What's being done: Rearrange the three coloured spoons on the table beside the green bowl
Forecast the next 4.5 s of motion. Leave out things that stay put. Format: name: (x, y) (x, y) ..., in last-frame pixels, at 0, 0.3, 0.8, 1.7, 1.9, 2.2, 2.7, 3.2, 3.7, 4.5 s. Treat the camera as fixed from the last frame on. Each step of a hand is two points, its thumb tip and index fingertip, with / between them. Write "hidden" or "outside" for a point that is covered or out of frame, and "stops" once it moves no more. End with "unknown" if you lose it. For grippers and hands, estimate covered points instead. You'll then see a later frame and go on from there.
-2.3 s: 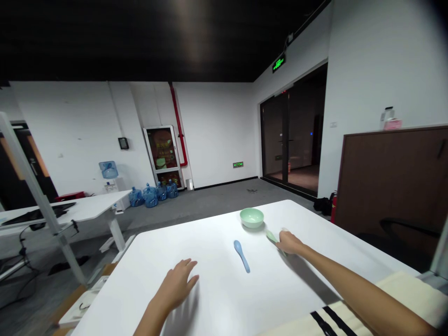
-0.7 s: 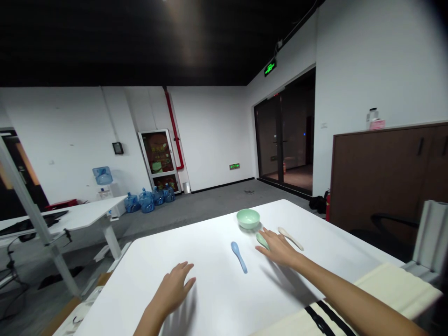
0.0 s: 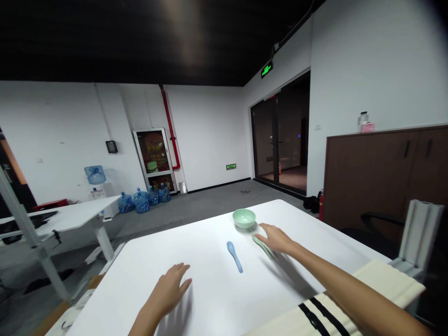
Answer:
beige spoon: (281, 234) (281, 234) (282, 232) (248, 214) (244, 219) (246, 221) (249, 223) (249, 223) (249, 223) (246, 220)
right hand: (257, 234)/(258, 225) (277, 226)/(282, 227) (289, 242)/(290, 240) (252, 218)/(255, 217) (244, 219)/(250, 216) (245, 220)/(250, 218) (256, 227)/(259, 219) (261, 238)/(263, 225) (261, 238)/(263, 227) (246, 220)/(249, 217)

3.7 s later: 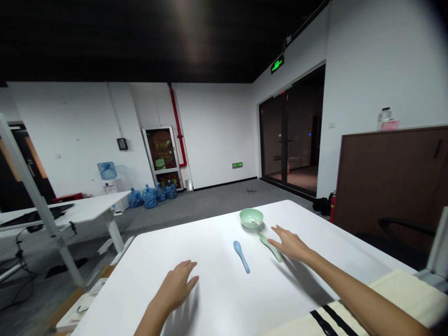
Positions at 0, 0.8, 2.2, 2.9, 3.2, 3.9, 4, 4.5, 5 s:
beige spoon: (257, 223) (254, 220) (245, 249) (243, 252) stops
blue spoon: (242, 256) (242, 256) (242, 256) (240, 255) (235, 250) (279, 232) (281, 234) (282, 238) (286, 242)
right hand: (269, 239)/(271, 228) (253, 220)/(257, 217) (252, 256)/(254, 258) (243, 257)/(243, 251) (242, 256)/(243, 254) (286, 238)/(287, 236) (288, 239)/(288, 238) (290, 244)/(290, 241) (270, 226)/(276, 226)

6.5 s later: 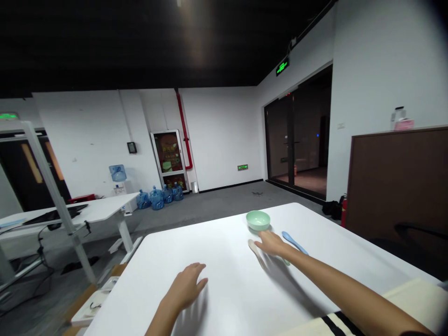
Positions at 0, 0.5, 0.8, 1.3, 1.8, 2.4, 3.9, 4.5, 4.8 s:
beige spoon: (256, 252) (253, 236) (252, 230) (258, 220) (259, 222) (263, 225) (261, 223) (264, 218) (264, 234)

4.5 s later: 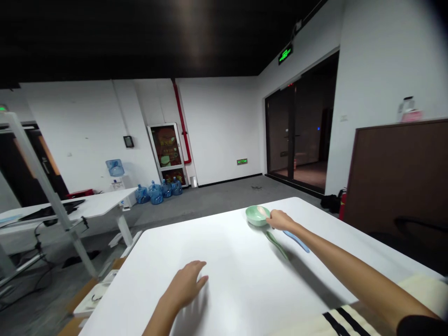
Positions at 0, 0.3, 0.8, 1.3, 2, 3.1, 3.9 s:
green spoon: (277, 245) (277, 245) (277, 245) (272, 241) (266, 236) (252, 250) (252, 250)
beige spoon: (265, 214) (265, 230) (268, 245) stops
right hand: (267, 221)/(272, 225) (272, 241)/(276, 246) (274, 255)/(274, 251) unknown

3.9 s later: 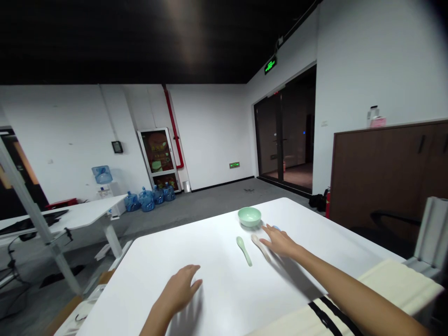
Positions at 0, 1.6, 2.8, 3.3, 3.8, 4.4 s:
beige spoon: (260, 245) hidden (251, 216) (250, 219) stops

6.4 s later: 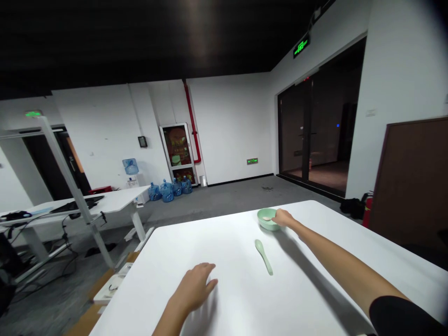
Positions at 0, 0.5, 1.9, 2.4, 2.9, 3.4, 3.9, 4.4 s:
beige spoon: (270, 219) (298, 219) (312, 249) (315, 251) (315, 251) (315, 251) (315, 251) hidden
blue spoon: (321, 251) (321, 251) (321, 251) (321, 247) (311, 238) (288, 252) stops
right hand: (273, 220)/(275, 219) (301, 224)/(305, 227) (310, 253)/(311, 249) (318, 250)/(320, 248) (311, 242)/(314, 242) (290, 254)/(291, 250) (289, 257)/(291, 252) (285, 235)/(291, 239)

